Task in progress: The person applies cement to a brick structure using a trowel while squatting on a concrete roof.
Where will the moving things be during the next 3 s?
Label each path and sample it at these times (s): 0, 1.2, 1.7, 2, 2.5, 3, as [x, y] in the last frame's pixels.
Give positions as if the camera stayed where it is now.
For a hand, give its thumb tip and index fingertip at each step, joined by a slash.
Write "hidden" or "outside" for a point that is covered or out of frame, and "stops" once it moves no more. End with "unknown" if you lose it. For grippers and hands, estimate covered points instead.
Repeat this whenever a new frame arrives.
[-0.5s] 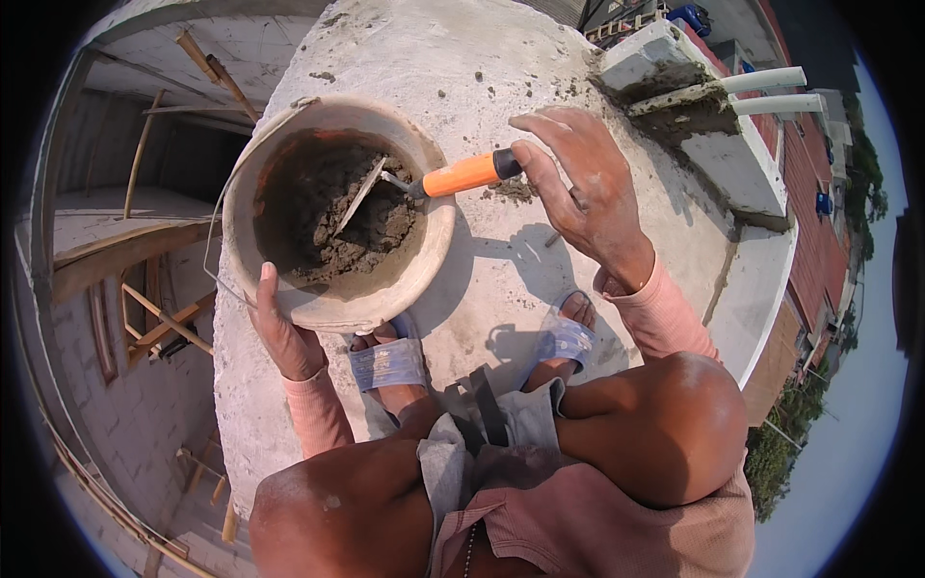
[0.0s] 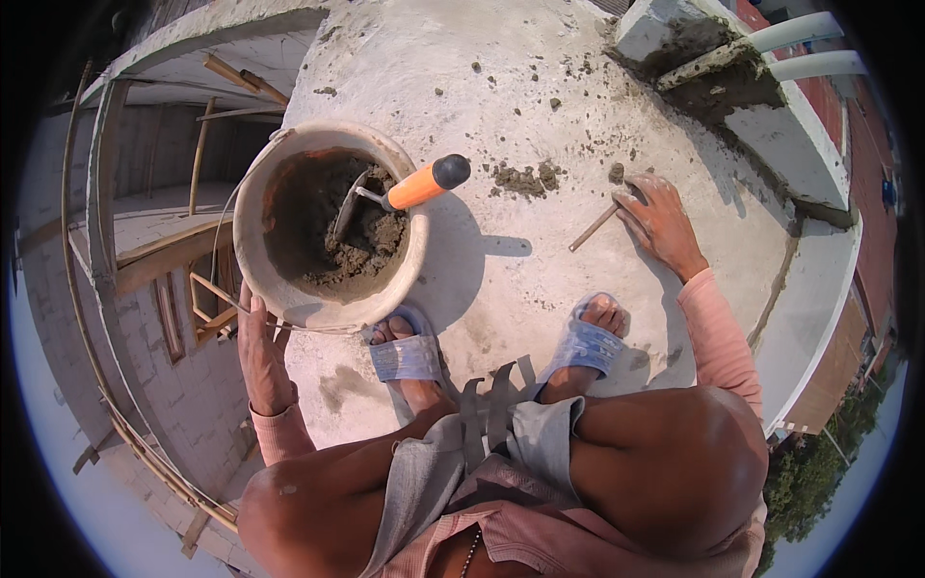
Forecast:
cement bucket with orange-handled trowel: [331, 225] [342, 224] [346, 231] [350, 249] [264, 413] [267, 536]
short metal rod: [596, 225] outside [597, 505] hidden hidden hidden
white bucket of tools and wire: hidden [625, 498] [625, 498] [625, 498] [646, 496] [533, 202]
left hand: [251, 301]/[249, 275] [238, 240]/[262, 227] [253, 206]/[299, 241] [251, 262]/[296, 293] [192, 449]/[241, 472] outside
right hand: [627, 213]/[624, 195] outside [595, 507]/[587, 509] [602, 474]/[597, 477] [689, 520]/[674, 528] [616, 224]/[629, 247]

